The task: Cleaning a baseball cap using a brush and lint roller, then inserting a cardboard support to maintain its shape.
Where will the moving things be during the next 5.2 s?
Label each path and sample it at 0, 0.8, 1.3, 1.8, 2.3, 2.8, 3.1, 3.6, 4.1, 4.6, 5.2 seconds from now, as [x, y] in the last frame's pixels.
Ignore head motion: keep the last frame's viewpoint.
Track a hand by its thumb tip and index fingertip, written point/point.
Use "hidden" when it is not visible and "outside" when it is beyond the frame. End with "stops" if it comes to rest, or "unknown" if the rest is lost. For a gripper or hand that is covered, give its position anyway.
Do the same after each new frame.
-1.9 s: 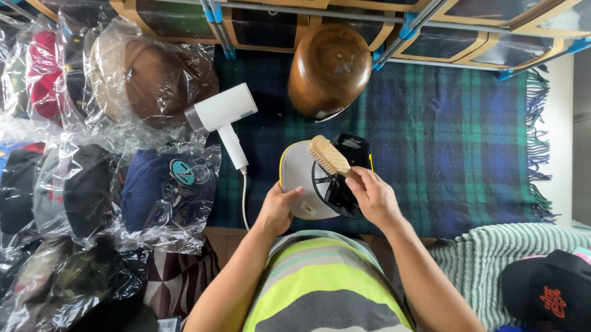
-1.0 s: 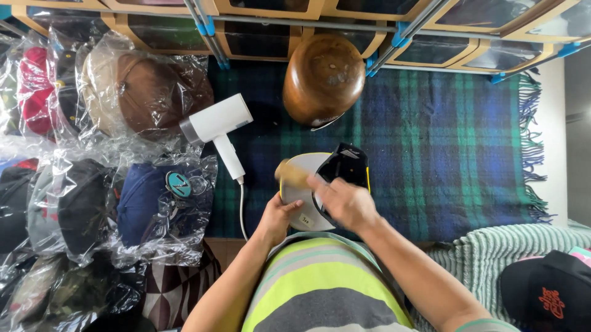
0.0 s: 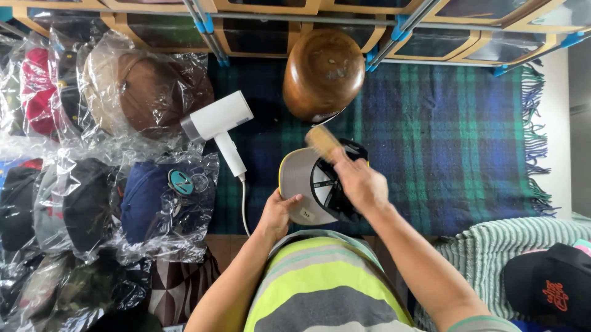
wooden bristle brush: [329, 148] [292, 195] [325, 147] [304, 171] [300, 172] [331, 141] [332, 138] [293, 183] [307, 153] [323, 146] [331, 144]
right hand: [339, 168]/[337, 150] [316, 204]/[302, 193] [337, 168]/[333, 155] [318, 185]/[323, 181] [314, 187]/[326, 188] [334, 158]/[349, 162] [334, 158]/[346, 158] [308, 198]/[322, 194] [318, 175]/[332, 176] [329, 165]/[342, 167] [325, 169]/[340, 171]

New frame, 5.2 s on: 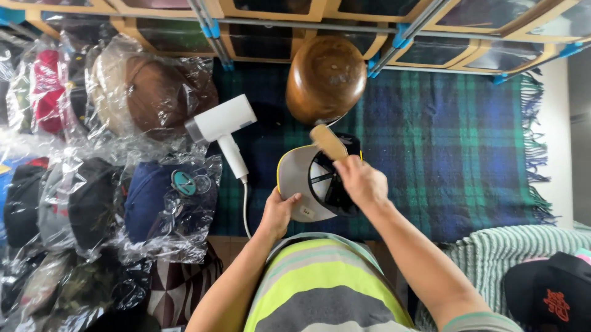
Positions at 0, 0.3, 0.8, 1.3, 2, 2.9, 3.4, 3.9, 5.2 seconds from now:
black baseball cap with gray and yellow brim: [319, 179] [319, 178] [324, 172] [319, 178] [322, 172] [324, 174] [310, 182] [293, 164] [296, 156]
wooden bristle brush: [332, 147] [319, 150] [295, 187] [320, 150] [297, 186] [338, 176] [342, 160] [361, 165] [355, 176]
left hand: [302, 195]/[293, 183] [301, 193]/[293, 181] [304, 195]/[299, 193] [304, 193]/[295, 181] [304, 194]/[297, 184] [308, 153]/[296, 151] [290, 184]/[283, 181] [287, 184]/[286, 179] [289, 175]/[289, 172]
right hand: [326, 172]/[341, 174] [324, 170]/[341, 172] [305, 200]/[325, 197] [322, 171]/[339, 174] [309, 199]/[326, 196] [344, 194]/[354, 194] [346, 182]/[351, 179] [362, 181]/[369, 185] [357, 196]/[362, 194]

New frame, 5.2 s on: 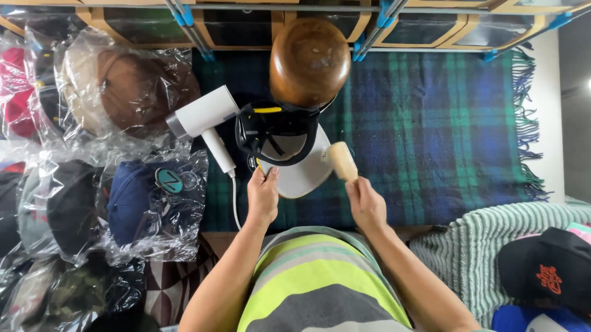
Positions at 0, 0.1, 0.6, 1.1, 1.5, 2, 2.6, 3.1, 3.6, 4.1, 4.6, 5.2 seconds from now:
wooden bristle brush: [344, 166] [313, 191] [348, 154] [332, 164] [344, 162] [333, 172] [339, 150] [310, 180] [331, 156] [352, 155] [316, 175] [325, 183]
left hand: [277, 168]/[277, 166] [275, 167]/[275, 163] [273, 169]/[274, 166] [273, 166]/[273, 164] [268, 162]/[269, 160] [266, 163]/[267, 159] [278, 172]/[278, 165] [273, 170]/[274, 164] [276, 171]/[276, 164] [271, 170]/[270, 164] [272, 170]/[271, 162] [266, 170]/[266, 163]
right hand: [347, 186]/[353, 184] [320, 209]/[329, 209] [350, 175]/[357, 177] [339, 181]/[347, 183] [348, 183]/[355, 186] [341, 189]/[349, 187] [344, 170]/[353, 173] [319, 198]/[330, 197] [337, 178]/[348, 183] [355, 175]/[361, 176] [327, 191]/[333, 189] [335, 199]/[343, 199]

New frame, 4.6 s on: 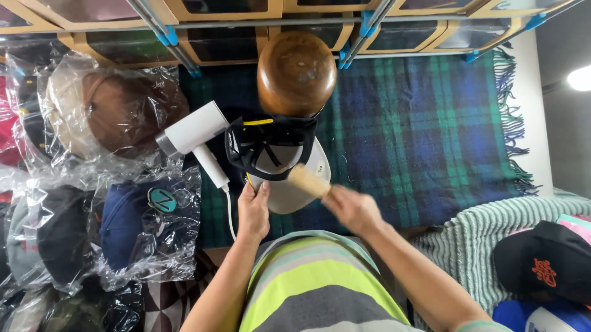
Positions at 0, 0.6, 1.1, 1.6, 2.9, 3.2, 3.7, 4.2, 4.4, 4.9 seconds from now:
black baseball cap with gray and yellow brim: [277, 160] [275, 157] [286, 161] [299, 163] [299, 168] [300, 163] [297, 168] [301, 161] [308, 166] [303, 172]
wooden bristle brush: [312, 184] [321, 191] [318, 165] [299, 181] [302, 168] [288, 180] [321, 160] [296, 175] [299, 176] [321, 164]
left hand: [268, 181]/[266, 173] [262, 181]/[261, 174] [279, 193]/[279, 183] [281, 199]/[281, 193] [277, 200]/[278, 197] [275, 197]/[276, 194] [274, 196]/[276, 194] [278, 187]/[279, 185] [280, 191]/[281, 192] [277, 196]/[277, 194]
right hand: [323, 200]/[330, 197] [332, 207]/[340, 206] [334, 188]/[336, 176] [313, 201]/[313, 197] [317, 184]/[320, 184] [308, 198]/[303, 188] [332, 181]/[329, 166] [313, 192]/[309, 182] [309, 186]/[308, 179] [332, 176]/[335, 177]

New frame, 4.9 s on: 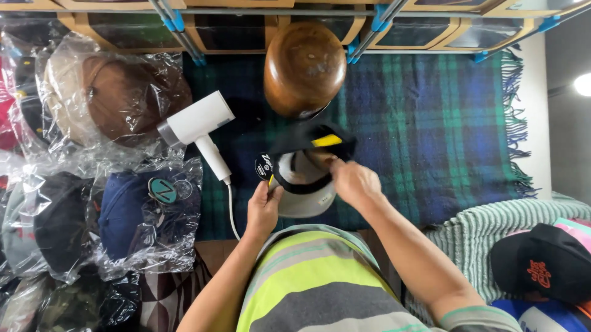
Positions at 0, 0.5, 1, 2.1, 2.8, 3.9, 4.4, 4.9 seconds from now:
black baseball cap with gray and yellow brim: [305, 168] [307, 166] [302, 171] [281, 146] [287, 135] stops
wooden bristle brush: [323, 160] [304, 170] [337, 151] [334, 74] [292, 161] [294, 170] [313, 154] [295, 158]
left hand: [277, 191]/[277, 189] [277, 191]/[277, 192] [274, 185]/[272, 185] [265, 176]/[252, 160] [260, 156]/[258, 153] [254, 149]/[251, 143] [252, 149]/[251, 143] [257, 147]/[252, 140]
right hand: [334, 173]/[337, 174] [314, 181]/[314, 173] [347, 169]/[347, 155] [313, 123]/[328, 113] [298, 176]/[292, 191] [305, 193]/[306, 185] [320, 179]/[325, 169] [300, 184]/[304, 173]

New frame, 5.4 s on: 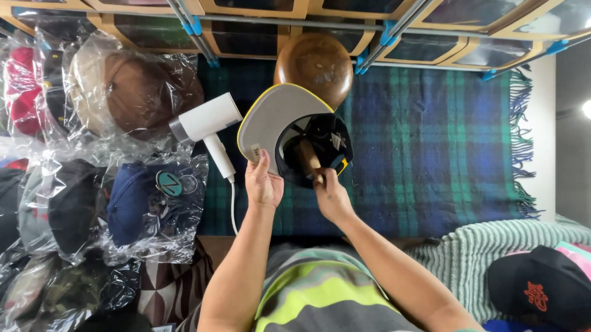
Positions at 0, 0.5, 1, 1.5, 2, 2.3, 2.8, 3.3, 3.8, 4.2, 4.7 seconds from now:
wooden bristle brush: [310, 160] [311, 156] [309, 165] [296, 170] [311, 173] [310, 164] [325, 155] [300, 161] [294, 174] [320, 171] [316, 173]
left hand: [261, 149]/[258, 142] [255, 147]/[254, 139] [255, 150]/[255, 144] [264, 147]/[267, 142] [253, 154]/[255, 151] [254, 152]/[256, 148] [256, 152]/[260, 149] [254, 154]/[257, 151] [256, 155]/[257, 148] [247, 150]/[249, 146] [241, 149]/[243, 145]
right hand: [316, 179]/[319, 172] [314, 181]/[320, 169] [317, 190]/[317, 180] [303, 198]/[308, 186] [320, 190]/[321, 186] [315, 183]/[318, 176] [328, 180]/[330, 168] [311, 186]/[311, 176] [303, 201]/[304, 188] [328, 186]/[331, 181] [323, 189]/[326, 183]

